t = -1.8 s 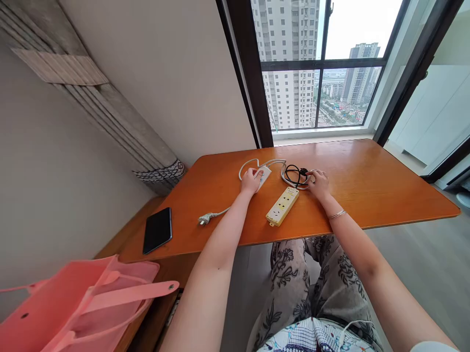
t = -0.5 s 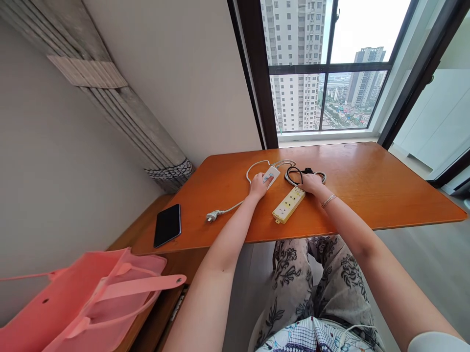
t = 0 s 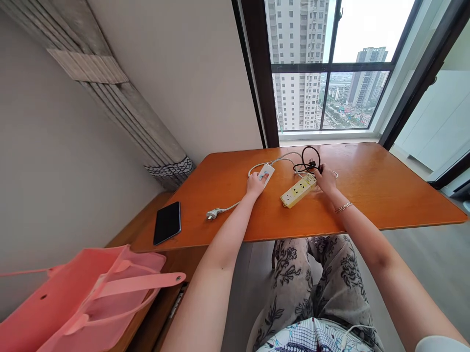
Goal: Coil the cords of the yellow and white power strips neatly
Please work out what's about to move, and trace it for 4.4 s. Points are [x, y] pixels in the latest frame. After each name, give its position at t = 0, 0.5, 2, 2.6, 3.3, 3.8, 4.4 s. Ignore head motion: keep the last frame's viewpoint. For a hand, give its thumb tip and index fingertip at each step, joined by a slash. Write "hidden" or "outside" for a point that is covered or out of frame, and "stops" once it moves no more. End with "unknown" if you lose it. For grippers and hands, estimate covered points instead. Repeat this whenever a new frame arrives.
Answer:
yellow power strip with black cord: [298, 191] [308, 186] [279, 190] [274, 214] [276, 217] [275, 217] [267, 219]
left hand: [266, 174]/[263, 176] [267, 174]/[263, 178] [283, 191]/[279, 178] [274, 223]/[275, 203] [275, 226]/[277, 204] [272, 224]/[277, 206] [264, 226]/[272, 208]
right hand: [315, 169]/[316, 170] [327, 164]/[327, 166] [316, 183]/[316, 183] [309, 184]/[309, 183] [312, 173]/[311, 174] [319, 165]/[320, 171] [339, 158]/[341, 165]

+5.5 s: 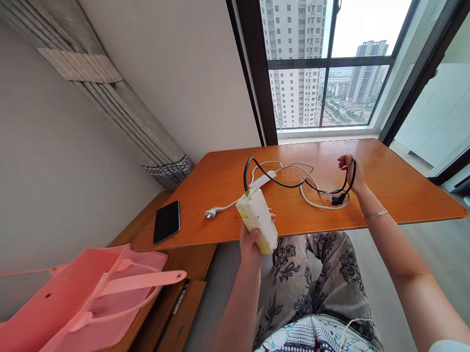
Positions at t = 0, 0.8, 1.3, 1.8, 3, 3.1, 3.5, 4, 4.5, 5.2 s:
right hand: [347, 154]/[338, 161] [352, 184]/[340, 183] [337, 204]/[337, 181] [334, 207]/[334, 183] [335, 216]/[341, 185] [335, 214]/[339, 186] [341, 196]/[346, 188] [338, 206]/[339, 190] [338, 196]/[341, 192] [338, 190]/[344, 197]

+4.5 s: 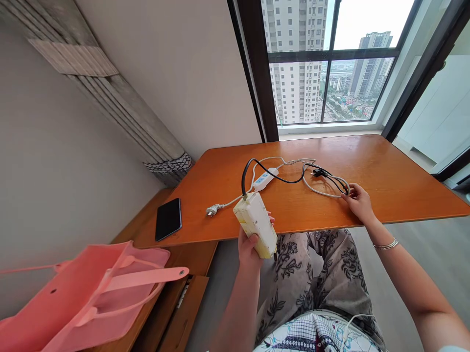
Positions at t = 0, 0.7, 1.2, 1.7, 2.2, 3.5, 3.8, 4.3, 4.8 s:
yellow power strip with black cord: [256, 224] [259, 223] [261, 223] [261, 224] [262, 224] [211, 185] [253, 189] [282, 197] [289, 201]
left hand: [252, 235]/[254, 213] [257, 232]/[259, 211] [259, 232]/[260, 211] [258, 233]/[261, 212] [259, 234]/[262, 213] [216, 186]/[203, 179] [257, 193]/[247, 179] [284, 208]/[282, 184] [291, 203]/[295, 180]
right hand: [340, 193]/[343, 189] [341, 187]/[347, 194] [342, 183]/[345, 192] [343, 183]/[345, 184] [345, 170]/[353, 152] [380, 165]/[382, 171] [327, 172]/[327, 158] [295, 165]/[294, 169] [306, 143]/[309, 150]

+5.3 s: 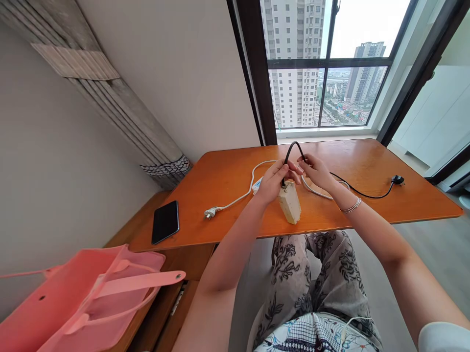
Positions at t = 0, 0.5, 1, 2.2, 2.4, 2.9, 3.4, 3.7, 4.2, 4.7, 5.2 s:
yellow power strip with black cord: [289, 201] [281, 197] [295, 204] [301, 218] [304, 225] [295, 215] [288, 207] [292, 212] [300, 233] [298, 239] [296, 234]
left hand: [289, 164]/[292, 169] [276, 158]/[277, 162] [307, 168]/[311, 172] [307, 164]/[300, 182] [298, 160]/[293, 179] [267, 151]/[275, 172] [274, 157]/[276, 176] [287, 165]/[285, 180] [296, 176]/[307, 189] [296, 181]/[293, 195] [285, 169]/[290, 191]
right hand: [298, 160]/[298, 163] [316, 183]/[311, 178] [300, 190]/[301, 190] [319, 160]/[314, 159] [317, 162]/[307, 160] [322, 189]/[316, 176] [324, 196]/[320, 194] [316, 191]/[310, 187] [304, 176]/[301, 167] [306, 181]/[302, 174] [310, 179]/[303, 177]

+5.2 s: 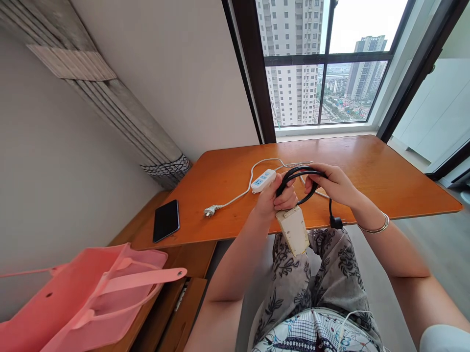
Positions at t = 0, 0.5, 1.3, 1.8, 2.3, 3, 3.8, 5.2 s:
yellow power strip with black cord: [293, 231] [293, 233] [292, 227] [287, 211] [293, 217] [293, 231] [294, 235] [292, 224]
left hand: [281, 166]/[286, 188] [285, 166]/[282, 190] [248, 157]/[261, 179] [266, 159]/[276, 171] [287, 180]/[293, 175] [300, 177]/[304, 190] [288, 168]/[293, 187] [303, 180]/[299, 174]
right hand: [306, 176]/[299, 174] [309, 172]/[305, 180] [305, 195]/[301, 186] [315, 200]/[304, 187] [296, 218]/[290, 217] [288, 191]/[288, 162] [307, 168]/[302, 173] [308, 165]/[307, 175]

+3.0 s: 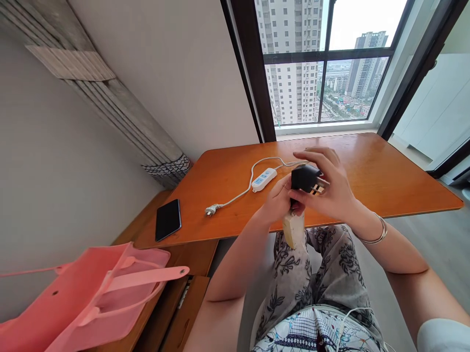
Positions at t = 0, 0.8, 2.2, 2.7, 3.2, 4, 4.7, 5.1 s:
yellow power strip with black cord: [294, 229] [294, 232] [293, 222] [296, 224] [288, 224] [290, 221] [296, 220] [294, 215]
left hand: [300, 175]/[304, 188] [288, 166]/[293, 185] [303, 178]/[299, 172] [298, 178]/[301, 173] [299, 176]/[292, 170] [306, 192]/[296, 167] [304, 184]/[297, 164] [289, 170]/[281, 160]
right hand: [288, 189]/[288, 160] [307, 166]/[302, 171] [308, 163]/[307, 173] [304, 169]/[304, 168] [306, 173]/[303, 175] [308, 165]/[307, 171] [307, 167]/[308, 177] [310, 184]/[295, 187]

